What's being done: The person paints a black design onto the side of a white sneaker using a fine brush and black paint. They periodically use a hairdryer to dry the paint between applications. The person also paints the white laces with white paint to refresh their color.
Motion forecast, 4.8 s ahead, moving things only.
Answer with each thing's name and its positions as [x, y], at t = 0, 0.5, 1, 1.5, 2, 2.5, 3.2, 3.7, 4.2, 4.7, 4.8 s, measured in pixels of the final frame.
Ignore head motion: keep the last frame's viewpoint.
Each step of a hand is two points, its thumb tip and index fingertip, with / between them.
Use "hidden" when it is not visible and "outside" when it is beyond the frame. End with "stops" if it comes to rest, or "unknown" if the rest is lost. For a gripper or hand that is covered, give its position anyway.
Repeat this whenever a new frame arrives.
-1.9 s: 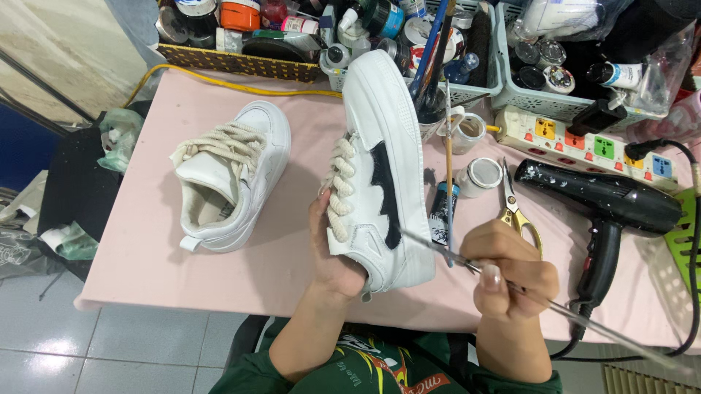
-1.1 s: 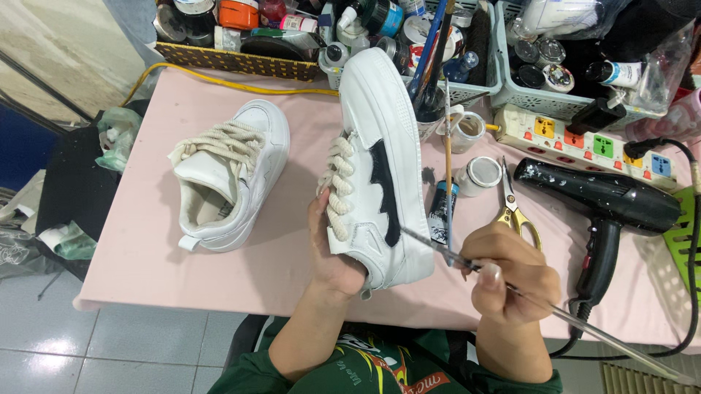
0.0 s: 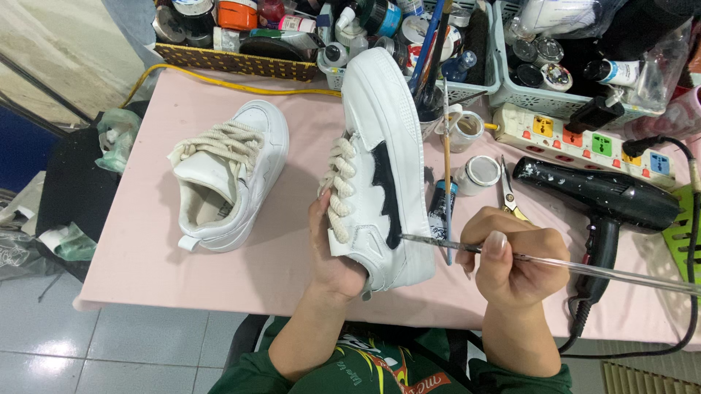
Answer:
white sneaker with black design: [381, 173] [385, 174] [387, 175] [385, 176] [385, 175] [381, 177] [379, 175] [363, 183] [342, 185] stops
clear-handled fine paintbrush: [553, 263] [552, 271] [536, 265] [505, 267] [492, 263] [508, 294] [547, 317] [625, 216] [572, 138] [465, 149] [464, 149]
left hand: [321, 195]/[360, 173] [327, 198]/[359, 175] [328, 199]/[359, 177] [328, 198]/[359, 174] [328, 198]/[362, 178] [323, 199]/[356, 176] [322, 193]/[358, 170] [309, 190]/[355, 164] [295, 207]/[323, 177] [290, 206]/[323, 176] [289, 206]/[323, 176]
right hand: [499, 233]/[511, 239] [496, 233]/[496, 236] [486, 223]/[502, 218] [458, 213]/[471, 225] [450, 208]/[463, 221] [460, 231]/[483, 240] [495, 266]/[509, 274] [645, 210]/[627, 217] [564, 178]/[565, 165] [478, 178]/[461, 141] [480, 178]/[460, 140]

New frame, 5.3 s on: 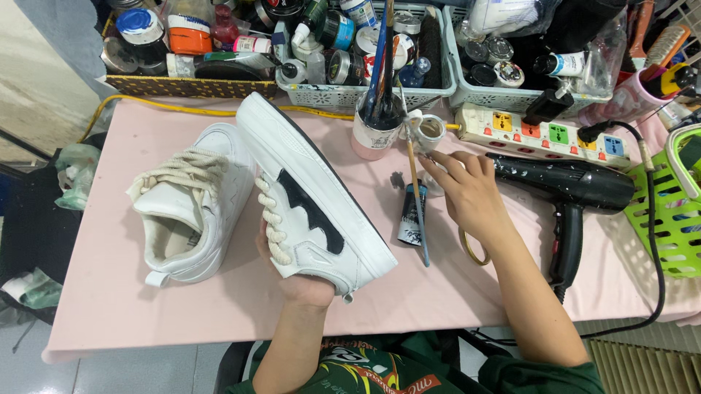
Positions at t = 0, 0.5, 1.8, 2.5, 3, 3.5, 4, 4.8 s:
white sneaker with black design: [312, 204] [316, 203] [320, 205] [370, 209] [398, 210] [387, 210] [379, 211] [377, 213]
clear-handled fine paintbrush: [429, 159] [478, 171] [414, 147] hidden hidden hidden hidden hidden
black hairdryer: [570, 186] [570, 186] [570, 186] [565, 185] [595, 187] [614, 215] [607, 236] [597, 247]
left hand: [258, 226]/[292, 194] [263, 225]/[294, 194] [267, 227]/[294, 198] [317, 211]/[346, 190] [351, 197]/[386, 188] [343, 194]/[375, 185] [337, 192]/[369, 184] [336, 192]/[372, 184]
right hand: [448, 189]/[423, 155] [467, 190]/[463, 176] [418, 156]/[430, 144] [550, 215]/[577, 217] [561, 232]/[582, 225] [567, 261]/[593, 243] [566, 260]/[598, 239] [571, 273]/[590, 253]

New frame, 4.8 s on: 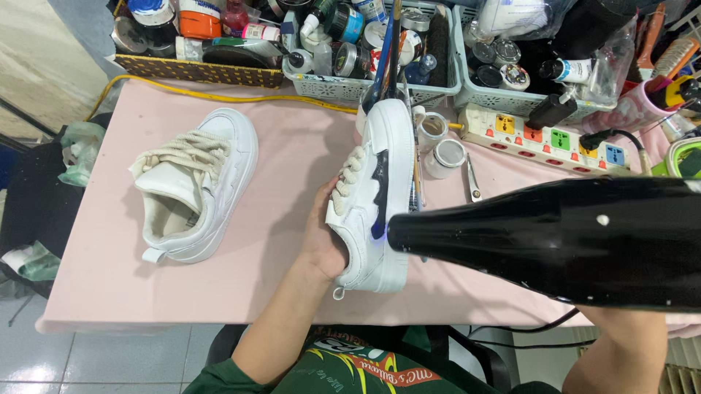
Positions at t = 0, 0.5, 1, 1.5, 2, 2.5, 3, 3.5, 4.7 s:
white sneaker with black design: [375, 200] [373, 200] [374, 200] [374, 196] [379, 195] [377, 195] [365, 190] [366, 193] [343, 187]
black hairdryer: [592, 243] [601, 233] [602, 229] [598, 242] [601, 241] [588, 256] [592, 227] [592, 202] [565, 189]
left hand: [335, 178]/[372, 171] [332, 179]/[366, 172] [332, 180]/[363, 174] [328, 179]/[362, 169] [334, 179]/[366, 171] [332, 180]/[362, 169] [320, 173]/[350, 165] [323, 175]/[355, 169] [296, 196]/[331, 167]
right hand: [566, 271]/[586, 251] [574, 254]/[609, 231] [572, 241]/[604, 214] [592, 228]/[631, 198] [592, 225]/[631, 195] [592, 232]/[628, 202] [589, 226]/[623, 196] [577, 223]/[608, 191] [550, 221]/[566, 222]

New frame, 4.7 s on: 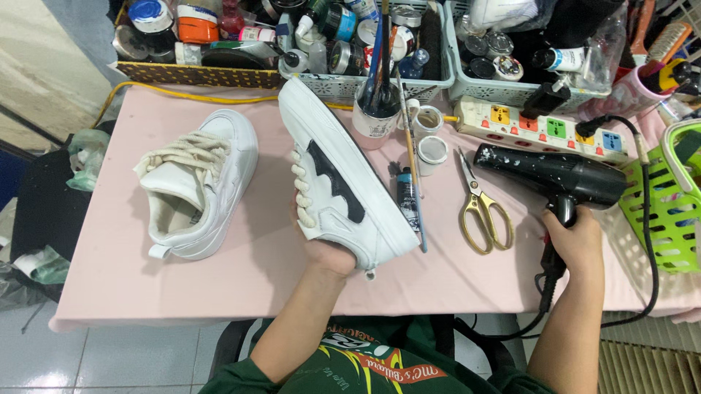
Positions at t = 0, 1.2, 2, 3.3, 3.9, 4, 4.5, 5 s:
white sneaker with black design: [341, 184] [347, 182] [323, 201] [316, 162] [323, 172] [324, 174] [317, 178] [319, 179]
wooden paintbrush with blue end: [412, 162] [412, 162] [412, 162] [430, 160] [565, 189] [577, 191] [579, 153] [471, 138]
left hand: [294, 194]/[328, 165] [392, 264]/[379, 216] [308, 188]/[321, 190] [292, 157]/[292, 149] [308, 167]/[301, 159] [309, 168]/[301, 161] [303, 173]/[295, 164] [305, 173]/[298, 166]
right hand: [547, 212]/[563, 213] [400, 185]/[397, 166] [373, 142]/[376, 99] [427, 144]/[430, 137] [550, 174]/[549, 144] [556, 174]/[548, 148] [500, 134]/[493, 129] [445, 141]/[451, 138]

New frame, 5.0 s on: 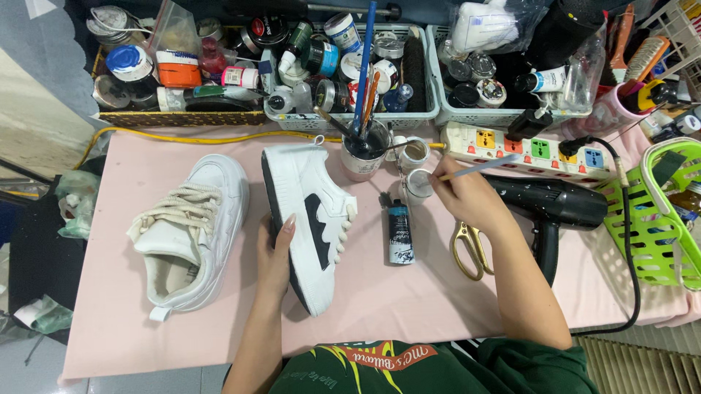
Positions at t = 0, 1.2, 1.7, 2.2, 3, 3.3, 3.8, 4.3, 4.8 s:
white sneaker with black design: [307, 224] [315, 225] [323, 223] [327, 223] [317, 222] stops
wooden paintbrush with blue end: [460, 173] [469, 184] [545, 234] [496, 288] [485, 303] stops
left hand: [291, 222]/[285, 210] [296, 223]/[293, 209] [291, 218]/[298, 203] [293, 223]/[296, 202] [300, 232]/[283, 202] [299, 232]/[281, 203] [303, 233]/[281, 202] stops
right hand: [434, 180]/[440, 176] [436, 194]/[442, 193] [511, 219]/[515, 212] [474, 277]/[481, 271] [431, 283]/[444, 277] [433, 279]/[446, 275] [429, 282]/[442, 278] stops

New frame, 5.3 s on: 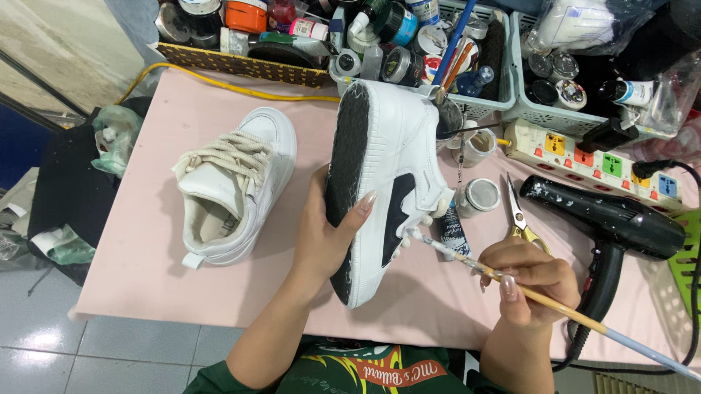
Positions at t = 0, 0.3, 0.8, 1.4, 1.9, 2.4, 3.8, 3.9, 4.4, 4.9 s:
wooden paintbrush with blue end: [548, 302] [549, 301] [550, 298] [550, 299] [548, 305] [550, 313] [543, 302] [541, 308] [532, 316] [636, 296]
left hand: [370, 199]/[345, 165] [368, 198]/[344, 165] [367, 198]/[345, 166] [364, 196]/[342, 167] [364, 196]/[342, 166] [363, 195]/[344, 166] [339, 176]/[363, 172] [338, 175]/[366, 171] [336, 177]/[355, 170] [339, 180]/[349, 172]
right hand: [502, 273]/[518, 273] [503, 273]/[516, 268] [502, 270]/[516, 268] [498, 265]/[511, 264] [493, 267]/[508, 264] [491, 270]/[506, 270] [509, 279]/[520, 278] [495, 279]/[507, 279] [472, 281]/[489, 281] [623, 270]/[626, 267]

